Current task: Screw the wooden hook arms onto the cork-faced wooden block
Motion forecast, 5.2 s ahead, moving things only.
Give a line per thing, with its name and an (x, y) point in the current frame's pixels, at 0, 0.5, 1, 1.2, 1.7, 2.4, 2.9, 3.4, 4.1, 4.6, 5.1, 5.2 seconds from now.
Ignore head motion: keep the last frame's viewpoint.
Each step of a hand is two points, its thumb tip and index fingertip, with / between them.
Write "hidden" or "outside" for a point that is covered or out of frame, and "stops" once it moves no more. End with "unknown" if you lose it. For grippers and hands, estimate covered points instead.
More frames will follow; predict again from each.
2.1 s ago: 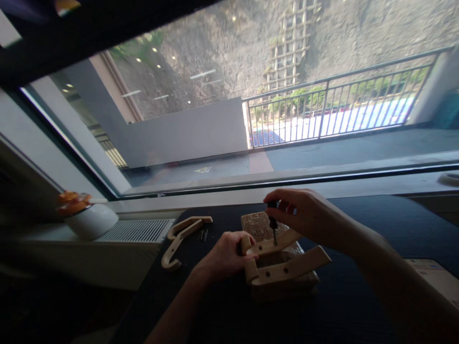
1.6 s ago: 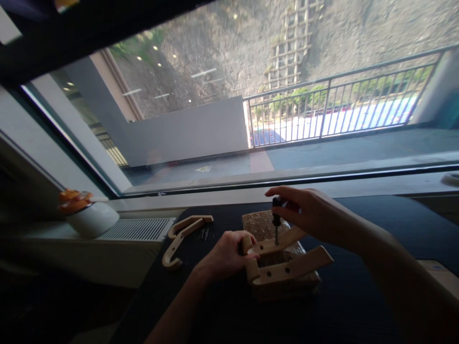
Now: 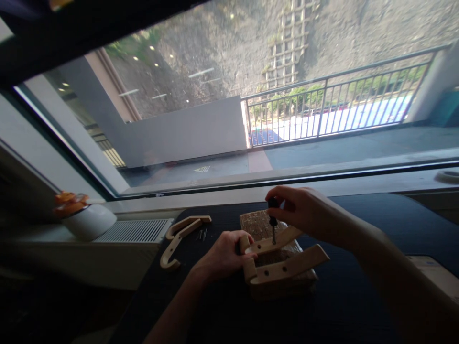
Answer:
left hand: (256, 256)/(255, 249) (256, 257)/(255, 249) (256, 256)/(255, 249) (256, 256)/(255, 249) (256, 256)/(254, 249) (256, 256)/(254, 249) (255, 257)/(254, 249) (256, 256)/(254, 249) (256, 256)/(254, 249) (258, 242)/(253, 230) (273, 253)/(268, 252) (272, 253)/(268, 251)
right hand: (270, 211)/(266, 205) (271, 212)/(259, 205) (270, 210)/(261, 204) (271, 215)/(257, 205) (266, 215)/(256, 206) (265, 216)/(254, 207) (271, 210)/(255, 203) (271, 210)/(263, 205) stops

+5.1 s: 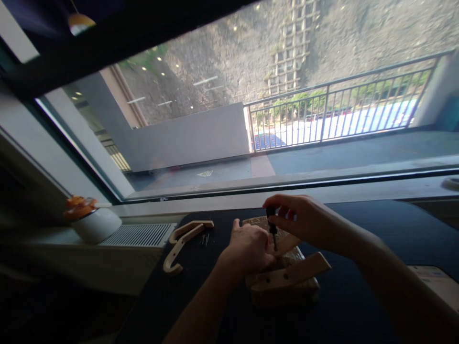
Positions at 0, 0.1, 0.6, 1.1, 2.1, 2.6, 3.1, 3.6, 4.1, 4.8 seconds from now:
left hand: (274, 260)/(269, 258) (273, 259)/(269, 258) (278, 261)/(270, 258) (275, 252)/(273, 251) (281, 227)/(272, 214) (287, 229)/(287, 213) (282, 223)/(282, 206) (276, 218)/(282, 205) (279, 216)/(280, 204) (276, 217)/(279, 209)
right hand: (272, 219)/(263, 211) (272, 218)/(263, 211) (270, 218)/(264, 211) (272, 218)/(264, 213) (272, 208)/(266, 215) (296, 235)/(289, 229) stops

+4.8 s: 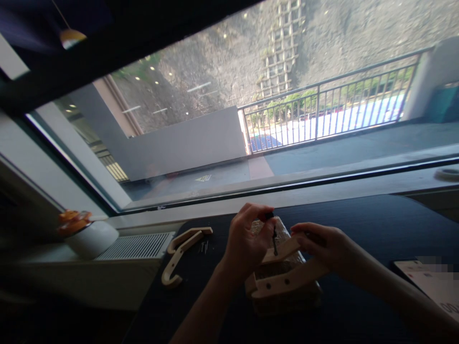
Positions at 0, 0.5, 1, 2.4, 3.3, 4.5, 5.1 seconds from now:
left hand: (272, 220)/(275, 212) (275, 222)/(276, 212) (279, 226)/(280, 213) (280, 226)/(276, 213) (274, 222)/(271, 207) stops

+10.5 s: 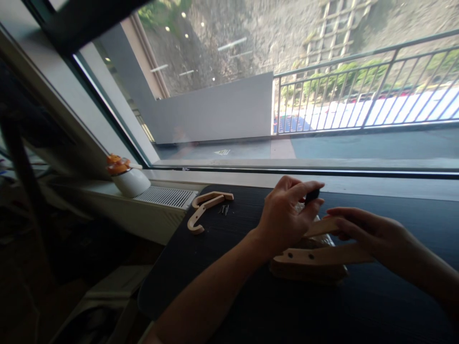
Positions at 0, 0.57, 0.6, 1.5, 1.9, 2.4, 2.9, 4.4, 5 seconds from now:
left hand: (322, 202)/(326, 184) (328, 201)/(332, 187) (326, 200)/(331, 186) (323, 210)/(324, 199) (316, 229)/(311, 212) (305, 240)/(293, 231) (289, 217)/(284, 217) (277, 226)/(278, 213) (277, 226)/(277, 213)
right hand: (337, 218)/(328, 215) (336, 218)/(327, 214) (335, 217)/(327, 214) (350, 204)/(335, 193) (327, 193)/(312, 193) (313, 197)/(304, 203) (315, 194)/(320, 202) (310, 193)/(306, 199) (310, 191)/(309, 200)

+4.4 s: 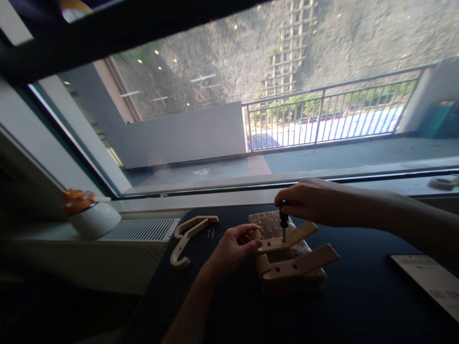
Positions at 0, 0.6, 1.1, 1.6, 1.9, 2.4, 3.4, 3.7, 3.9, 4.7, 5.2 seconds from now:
right hand: (283, 208)/(281, 214) (283, 207)/(284, 214) (283, 212)/(284, 213) (283, 215)/(287, 217) (282, 215)/(288, 216) (283, 213)/(285, 217) (282, 215)/(286, 214) (284, 212)/(283, 213) (286, 214)/(286, 218) (288, 216)/(286, 220) (283, 213)/(292, 216)

